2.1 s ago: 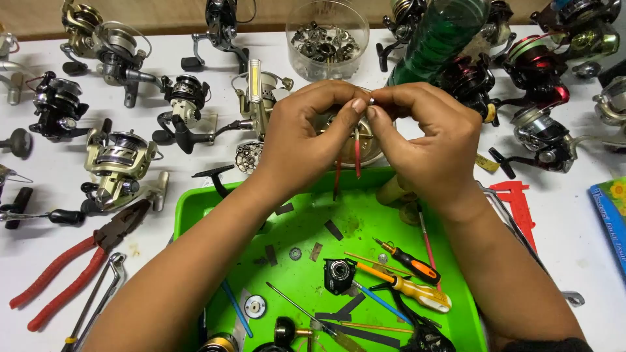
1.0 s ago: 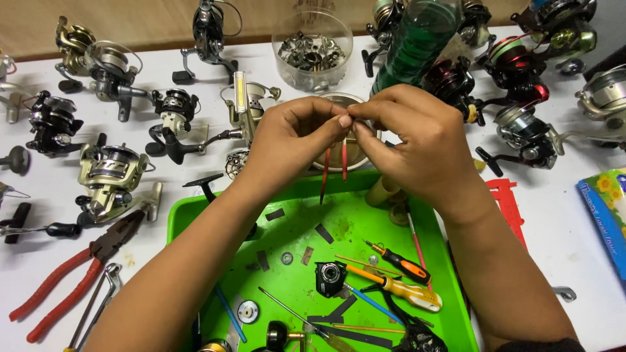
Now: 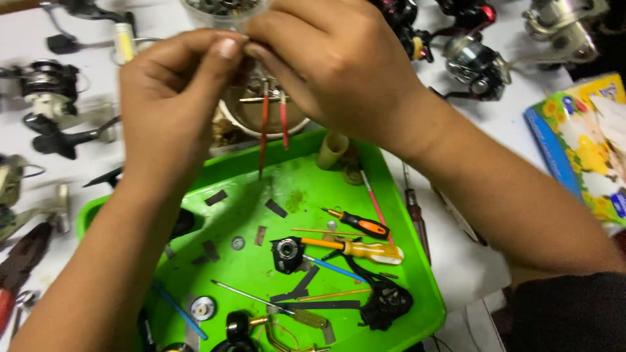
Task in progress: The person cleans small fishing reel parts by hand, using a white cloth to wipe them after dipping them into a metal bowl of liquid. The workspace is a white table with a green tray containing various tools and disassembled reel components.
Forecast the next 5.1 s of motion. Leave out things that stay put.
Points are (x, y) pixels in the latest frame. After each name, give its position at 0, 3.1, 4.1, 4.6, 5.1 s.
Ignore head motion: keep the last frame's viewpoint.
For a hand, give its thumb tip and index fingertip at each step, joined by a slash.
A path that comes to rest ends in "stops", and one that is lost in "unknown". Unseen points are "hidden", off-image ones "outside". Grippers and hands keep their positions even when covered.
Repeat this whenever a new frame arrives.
small metal reel part: (245, 47) (238, 44) (243, 49) (254, 59) (263, 77)
white and pink toothbrush: hidden hidden (536, 51) (428, 1) (423, 22)
left hand: (234, 45)/(242, 43) (229, 39)/(232, 45) (240, 63)/(238, 35) (250, 71)/(252, 47) (262, 88)/(255, 67)
right hand: (250, 41)/(252, 42) (355, 98)/(351, 75) (464, 89)/(480, 66) (348, 43)/(371, 20) (344, 64)/(377, 42)

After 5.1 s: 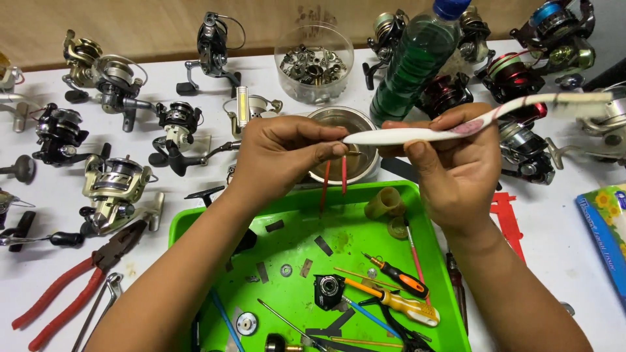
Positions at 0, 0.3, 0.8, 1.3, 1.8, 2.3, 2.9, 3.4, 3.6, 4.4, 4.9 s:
small metal reel part: (344, 141) (346, 141) (342, 134) (341, 129) (354, 143) (354, 148) (356, 150) (357, 149) (357, 149) (357, 147) (357, 155)
white and pink toothbrush: (479, 124) (478, 128) (475, 135) (444, 139) (455, 148) (436, 162) (447, 162) (437, 165) (437, 168) (448, 154) (454, 161)
left hand: (342, 149)/(340, 133) (342, 150)/(340, 135) (344, 140)/(348, 127) (338, 136)/(340, 125) (347, 155)/(353, 138) (347, 159)/(353, 144) (349, 164)/(356, 151) (352, 164)/(362, 147) (349, 163)/(361, 149) (348, 161)/(356, 146) (351, 167)/(359, 152)
right hand: (412, 143)/(440, 131) (407, 146)/(440, 135) (398, 139)/(429, 132) (380, 154)/(375, 132) (393, 163)/(366, 135) (377, 161)/(364, 142) (380, 160)/(366, 144) (377, 164)/(369, 147) (377, 162)/(366, 145) (390, 160)/(370, 145) (379, 160)/(370, 148)

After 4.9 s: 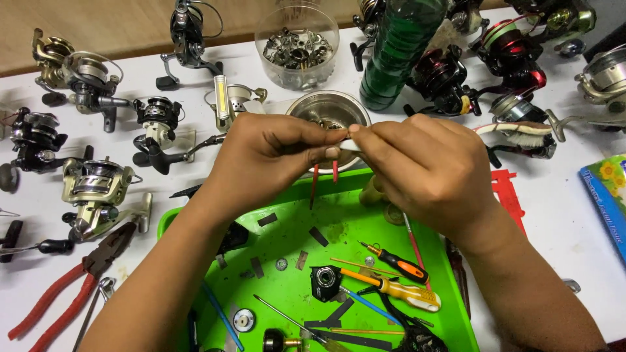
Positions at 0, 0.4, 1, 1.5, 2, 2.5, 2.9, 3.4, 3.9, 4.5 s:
small metal reel part: (342, 140) (338, 134) (340, 143) (338, 145) (335, 128) (342, 127) (341, 125) (338, 137) (343, 139) (343, 142)
white and pink toothbrush: (445, 139) (437, 139) (423, 151) (422, 157) (433, 140) (442, 148) (437, 153) (436, 153) (435, 146) (428, 147)
left hand: (337, 153)/(344, 136) (336, 147)/(340, 122) (339, 153)/(337, 142) (338, 154)/(340, 142) (336, 137)/(331, 125) (342, 136)/(344, 115) (337, 133)/(342, 120) (337, 147)/(345, 126) (338, 148)/(347, 136) (340, 151)/(349, 141)
right hand: (365, 143)/(354, 131) (362, 143)/(362, 127) (366, 154)/(362, 138) (357, 161)/(360, 143) (371, 139)/(376, 129) (378, 147)/(360, 129) (373, 146)/(367, 127) (361, 153)/(356, 135) (357, 150)/(353, 137) (360, 149)/(362, 145)

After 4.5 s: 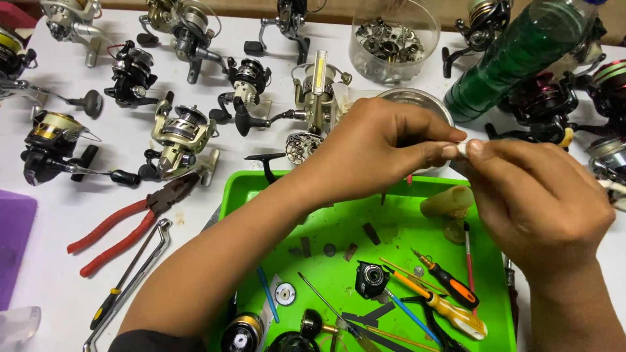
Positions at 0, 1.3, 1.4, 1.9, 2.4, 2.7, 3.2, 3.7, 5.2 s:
small metal reel part: (460, 146) hidden hidden hidden hidden hidden (487, 121) (467, 122) (437, 131)
white and pink toothbrush: (553, 172) (546, 129) (556, 110) (550, 119) (542, 132) (543, 136) (535, 150) (522, 149) hidden
left hand: (456, 154)/(465, 146) (467, 150)/(475, 141) (480, 137)/(491, 126) (489, 142)/(503, 121) (500, 148)/(510, 145) (500, 140)/(513, 127) (488, 132)/(480, 123) (464, 128)/(466, 123) (431, 137)/(442, 95)
right hand: (465, 157)/(470, 153) (533, 142)/(530, 121) (545, 145)/(528, 140) unknown

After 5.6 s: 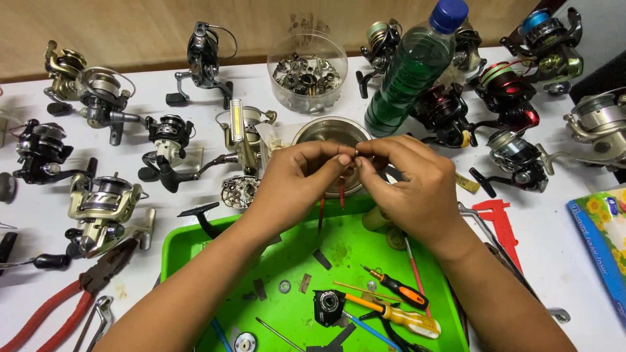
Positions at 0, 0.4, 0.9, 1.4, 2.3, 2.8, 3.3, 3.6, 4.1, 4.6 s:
left hand: (347, 158)/(354, 154) (345, 156)/(352, 156) (344, 159)/(350, 159) (343, 158)/(353, 153) (342, 156)/(352, 155) (346, 161)/(351, 164) (344, 162)/(352, 168) (345, 161)/(351, 170) (347, 163)/(351, 166) (346, 167)/(356, 163)
right hand: (362, 156)/(360, 148) (357, 158)/(353, 150) (356, 157)/(358, 151) (356, 157)/(355, 147) (356, 161)/(349, 148) (351, 162)/(358, 161) (352, 168)/(352, 158) (350, 167)/(353, 161) (355, 164)/(357, 157) (358, 164)/(358, 157)

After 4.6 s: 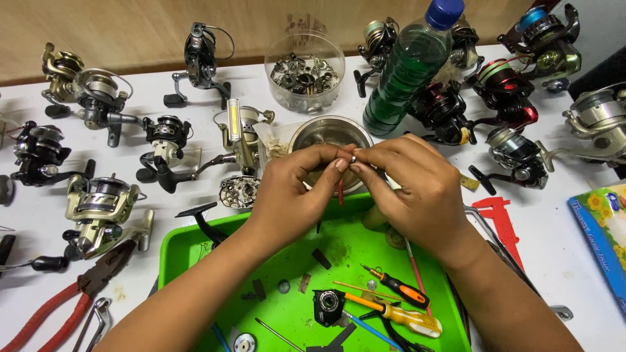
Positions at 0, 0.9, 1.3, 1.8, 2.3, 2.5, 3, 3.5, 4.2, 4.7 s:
small metal reel part: (352, 158) (354, 156) (352, 156) (353, 156) (356, 158) (346, 155) hidden hidden hidden (334, 143)
left hand: (344, 164)/(353, 160) (343, 165)/(354, 159) (343, 167)/(354, 158) (341, 168)/(352, 160) (345, 170)/(353, 158) (344, 161)/(353, 165) (328, 149)/(339, 139) (325, 145)/(337, 137) (321, 141)/(331, 131) (331, 147)/(340, 142)
right hand: (355, 161)/(355, 155) (354, 162)/(359, 157) (355, 162)/(358, 160) (351, 161)/(358, 159) (359, 165)/(358, 156) (352, 165)/(350, 159) (356, 163)/(359, 157) (346, 164)/(346, 154) (348, 159)/(352, 153) (339, 143)/(336, 137)

